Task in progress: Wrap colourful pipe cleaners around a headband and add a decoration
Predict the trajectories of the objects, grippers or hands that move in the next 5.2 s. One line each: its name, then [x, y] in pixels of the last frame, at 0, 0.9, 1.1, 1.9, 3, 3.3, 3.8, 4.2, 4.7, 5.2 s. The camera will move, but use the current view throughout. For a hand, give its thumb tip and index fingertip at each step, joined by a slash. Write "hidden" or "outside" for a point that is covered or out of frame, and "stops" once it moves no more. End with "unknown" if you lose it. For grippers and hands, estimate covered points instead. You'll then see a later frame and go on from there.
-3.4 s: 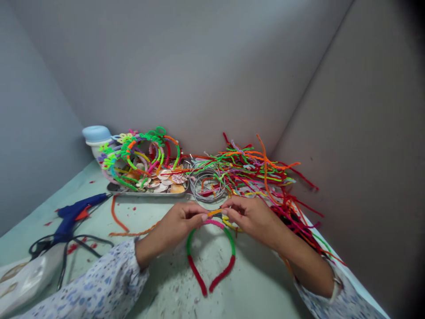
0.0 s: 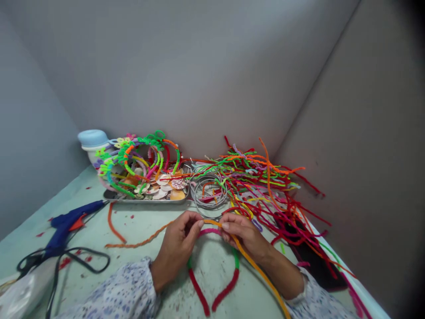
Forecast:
long yellow-orange pipe cleaner: [254, 264] [261, 267] [262, 269] [263, 276] [266, 277] [259, 276] [309, 268] [286, 264] [275, 263] [275, 263]
short purple pipe cleaner piece: [257, 224] [257, 224] [257, 224] [257, 224] [257, 224] [257, 224] [257, 224] [257, 224] [257, 224] [247, 221]
left hand: [203, 221]/[203, 225] [201, 222]/[198, 236] [202, 221]/[196, 236] [207, 227]/[209, 233] [204, 226]/[202, 236] [201, 221]/[198, 231] [205, 225]/[204, 220] [205, 230]/[204, 225] stops
right hand: [222, 225]/[221, 229] [213, 233]/[219, 240] [213, 233]/[218, 239] [211, 234]/[215, 240] [212, 231]/[213, 239] [211, 231]/[212, 240] [258, 203]/[258, 208] [262, 204]/[257, 210] [269, 225]/[266, 226] [267, 222]/[263, 221]

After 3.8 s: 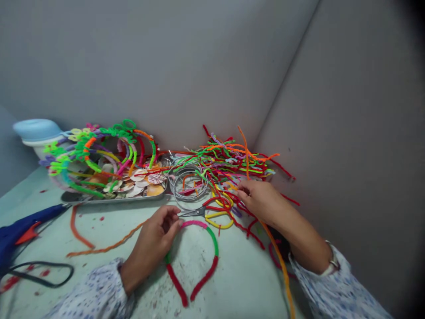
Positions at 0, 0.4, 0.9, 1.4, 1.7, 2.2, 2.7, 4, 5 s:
long yellow-orange pipe cleaner: [276, 249] [257, 247] [243, 244] stops
short purple pipe cleaner piece: [236, 212] [236, 212] [236, 212] [226, 210] [219, 209] [192, 232] [189, 230] [182, 221] [186, 231]
left hand: [182, 219]/[181, 213] [183, 224]/[182, 219] [184, 224]/[183, 223] [183, 222]/[183, 221] [191, 235]/[194, 224] [190, 230]/[193, 230] [188, 227]/[190, 227] [180, 218]/[180, 218] [186, 223]/[186, 227]
right hand: [236, 191]/[236, 196] [239, 192]/[235, 199] [246, 211]/[244, 213] [244, 209]/[241, 208] [229, 213]/[226, 214] [234, 199]/[230, 203] [231, 203]/[224, 203] [230, 186]/[227, 189] [187, 232]/[191, 231]

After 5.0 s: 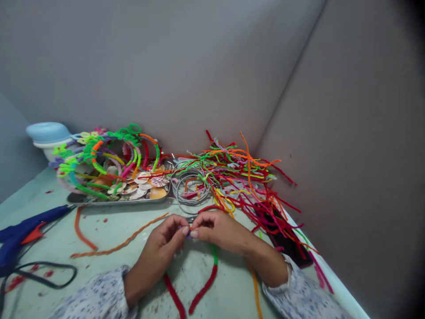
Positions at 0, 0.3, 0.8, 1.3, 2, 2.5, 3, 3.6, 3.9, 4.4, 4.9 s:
short light green pipe cleaner piece: hidden hidden hidden hidden hidden hidden hidden hidden hidden [244, 173] [208, 205]
tangled pile of colourful pipe cleaners: [240, 174] [240, 174] [240, 174] [240, 174] [240, 174] [237, 164] [235, 164] [236, 169] stops
right hand: [190, 236]/[193, 235] [217, 202]/[214, 203] [229, 193]/[223, 192] [223, 187]/[222, 186] [230, 174]/[228, 177] [242, 165]/[241, 167] [245, 161]/[244, 162] [249, 182]/[245, 186] [244, 179]/[243, 182] [252, 174]/[249, 176] [214, 209]/[214, 210]

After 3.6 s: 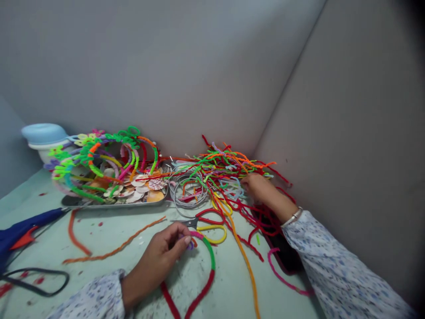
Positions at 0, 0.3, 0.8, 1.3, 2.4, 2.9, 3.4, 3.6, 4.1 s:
short purple pipe cleaner piece: [190, 245] [190, 246] [190, 244] [186, 238] [183, 242] [184, 238] stops
short light green pipe cleaner piece: hidden hidden [242, 177] [206, 209] [190, 241] [190, 235] [191, 236] [190, 235] [186, 232]
left hand: [190, 237]/[190, 242] [191, 236]/[190, 242] [190, 234]/[189, 242] [186, 228]/[185, 233] [187, 227]/[184, 235] [187, 225]/[183, 230] stops
right hand: [247, 186]/[243, 189] [242, 183]/[240, 186] [249, 178]/[247, 180] [212, 213]/[211, 214] [207, 218]/[203, 221] [249, 187]/[245, 191] [248, 194]/[242, 196] [245, 187]/[235, 184] [234, 186]/[227, 187]

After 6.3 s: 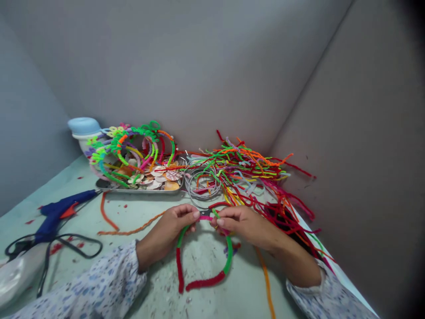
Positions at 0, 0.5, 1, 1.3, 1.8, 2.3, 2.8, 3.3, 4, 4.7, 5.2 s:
red, green and pink wrapped headband: [208, 218] [214, 213] [215, 211] [215, 212] [215, 212] [215, 213] [226, 221] [225, 229] [224, 229] [219, 222] [221, 225]
short purple pipe cleaner piece: [229, 250] [229, 250] [229, 250] [229, 250] [229, 250] [237, 244] [218, 212] [210, 217] [206, 221] [203, 215] [205, 210]
short light green pipe cleaner piece: [215, 214] [234, 209] hidden hidden hidden hidden hidden hidden hidden hidden hidden
left hand: [202, 213]/[200, 216] [200, 213]/[199, 216] [199, 210]/[196, 214] [198, 211]/[197, 214] [197, 211]/[197, 214] [197, 211]/[197, 213] [201, 218]/[209, 213] [207, 224]/[209, 212] [207, 227]/[210, 215] [206, 222]/[205, 220] [204, 222]/[205, 216]
right hand: [216, 221]/[218, 231] [236, 212]/[238, 222] [240, 248]/[236, 247] [238, 240]/[238, 244] [240, 242]/[236, 247] [247, 240]/[245, 244] [225, 210]/[220, 213] [219, 214]/[214, 217] [210, 218]/[208, 221] [209, 220]/[201, 215] [206, 216]/[203, 213]

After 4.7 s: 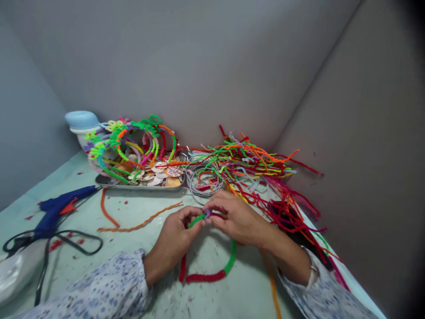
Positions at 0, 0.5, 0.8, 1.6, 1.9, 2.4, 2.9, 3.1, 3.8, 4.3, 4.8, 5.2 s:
red, green and pink wrapped headband: [222, 221] [224, 223] [224, 222] [222, 222] [220, 217] [219, 217] [219, 216] [220, 215] [223, 220] [223, 222] [222, 232] [221, 238]
right hand: [212, 218]/[204, 213] [208, 214]/[206, 211] [208, 213]/[206, 211] [206, 215]/[203, 213] [206, 217]/[201, 208] [208, 218]/[203, 215] [208, 218]/[204, 215] [209, 214]/[204, 211] [208, 213]/[203, 211] [208, 213]/[205, 212] [206, 213]/[206, 214] [202, 214]/[204, 215]

